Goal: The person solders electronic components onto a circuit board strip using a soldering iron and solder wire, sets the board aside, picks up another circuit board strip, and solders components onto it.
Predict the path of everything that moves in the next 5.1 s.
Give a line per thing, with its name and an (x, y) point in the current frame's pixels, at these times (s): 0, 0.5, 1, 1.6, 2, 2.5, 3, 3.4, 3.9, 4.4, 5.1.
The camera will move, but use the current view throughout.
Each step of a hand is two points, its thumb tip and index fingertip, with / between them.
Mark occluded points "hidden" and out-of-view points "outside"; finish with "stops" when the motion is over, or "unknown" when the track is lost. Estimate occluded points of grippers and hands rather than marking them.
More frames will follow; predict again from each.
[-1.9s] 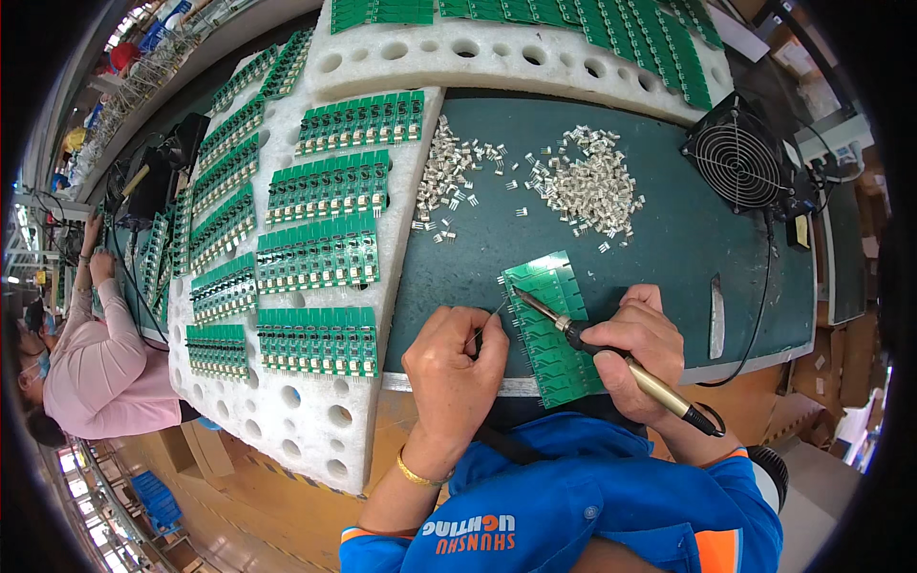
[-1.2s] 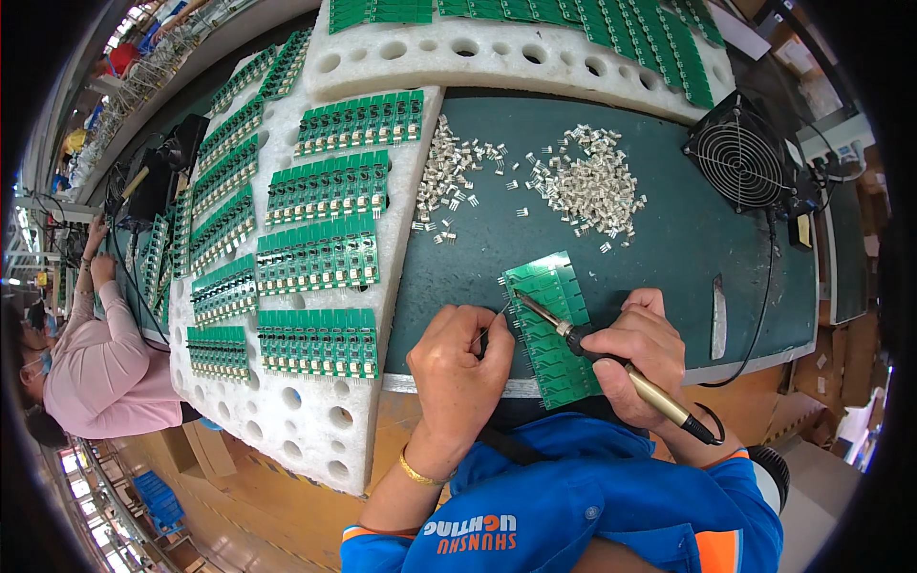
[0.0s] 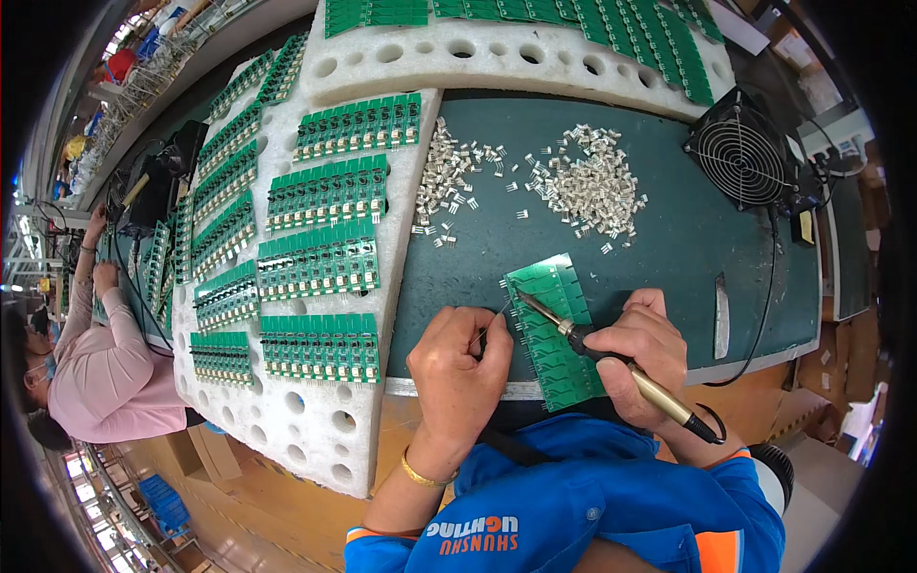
right hand: (590, 369)/(595, 343) (588, 369)/(595, 346) (595, 379)/(595, 351) (582, 384)/(592, 355) (589, 386)/(600, 354) (596, 366)/(598, 337) (598, 361)/(601, 344) stops

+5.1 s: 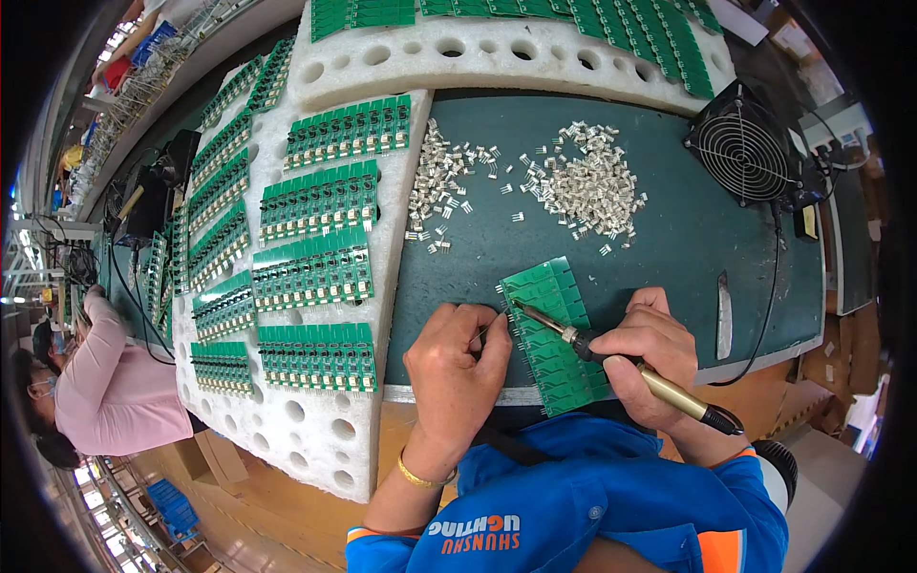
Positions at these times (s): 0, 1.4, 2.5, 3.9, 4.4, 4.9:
gold and black soldering iron: (626, 365) (637, 376) (637, 371) (629, 373) (628, 377) (625, 384)
right hand: (598, 362)/(599, 347) (613, 374)/(614, 359) (612, 367)/(613, 350) (601, 370)/(603, 353) (600, 374)/(602, 357) (598, 390)/(603, 366)

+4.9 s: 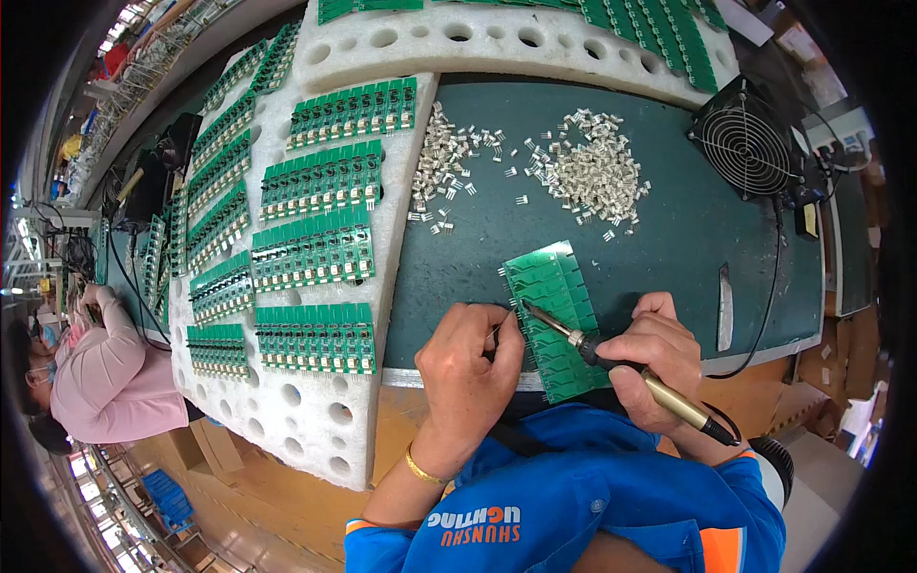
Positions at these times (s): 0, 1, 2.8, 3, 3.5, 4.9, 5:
gold and black soldering iron: (629, 370) (635, 383) stops
thin solder wire: (512, 311) (508, 319) (520, 320) (522, 319) (514, 329) stops
right hand: (601, 375)/(606, 351) (606, 397)/(616, 360) (603, 383)/(609, 364) (593, 397)/(604, 370) (592, 401)/(604, 371) (601, 395)/(608, 367) (601, 396)/(609, 369)

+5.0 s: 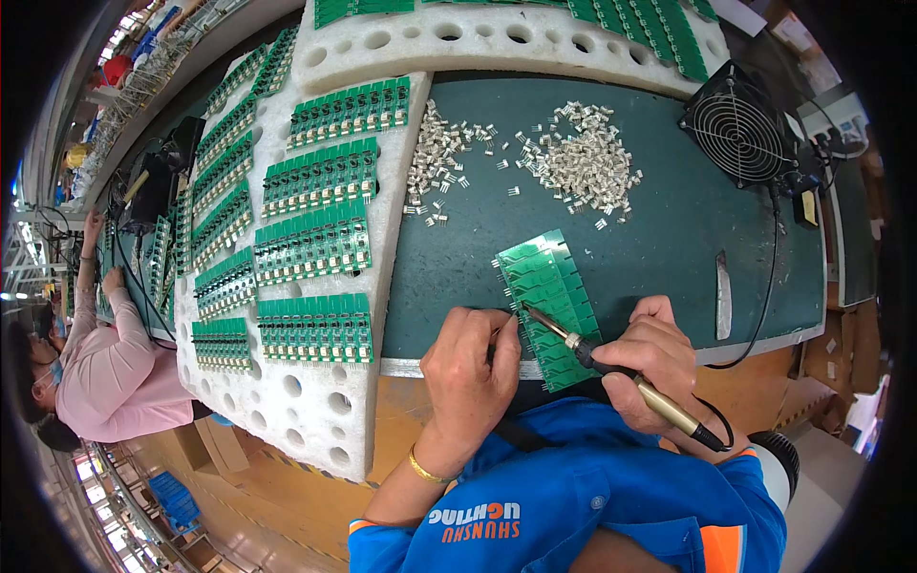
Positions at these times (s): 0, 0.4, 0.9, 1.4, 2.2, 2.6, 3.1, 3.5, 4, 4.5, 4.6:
gold and black soldering iron: (625, 374) (624, 379) (627, 378) (628, 366) (641, 359) (639, 352) (650, 369) (654, 386) (642, 377) stops
thin solder wire: (513, 315) (514, 316) (511, 316) (496, 321) (496, 329) (502, 320) (480, 332) (488, 337) (509, 333) stops
left hand: (508, 320)/(503, 326) (508, 322)/(503, 327) (507, 322)/(501, 330) (496, 326)/(489, 328) (494, 332)/(486, 336) (496, 329)/(494, 326) (474, 345)/(478, 339) (478, 356)/(477, 355) (503, 341)/(500, 343) stops
right hand: (596, 383)/(603, 356) (596, 386)/(603, 360) (600, 385)/(607, 357) (600, 373)/(605, 348) (634, 370)/(632, 342) (625, 360)/(622, 335) (639, 393)/(637, 350) (646, 406)/(642, 365) (620, 377)/(622, 359) (613, 374)/(615, 354) (613, 376)/(616, 354)

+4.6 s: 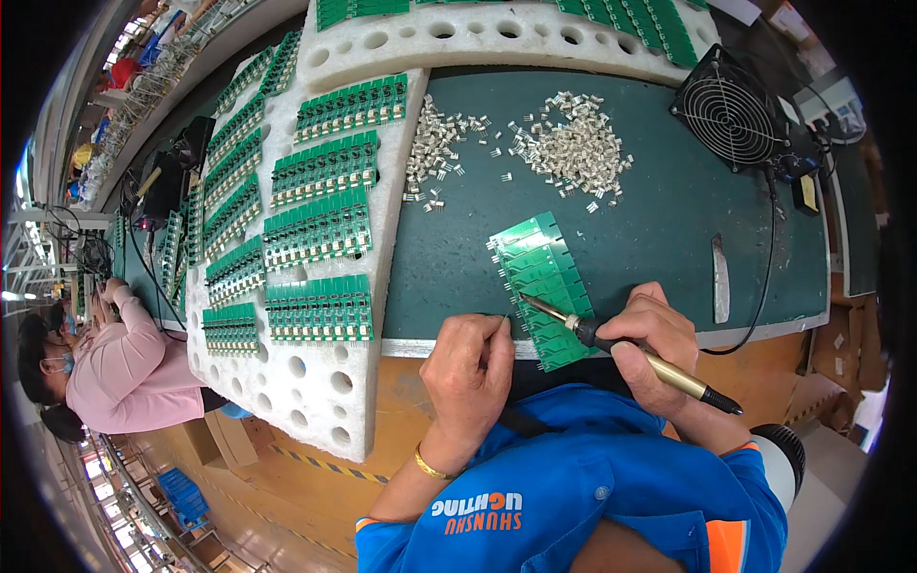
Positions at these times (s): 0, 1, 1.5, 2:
right hand: (605, 353)/(609, 333) (607, 364)/(608, 339) (611, 376)/(606, 345) (604, 388)/(605, 347)

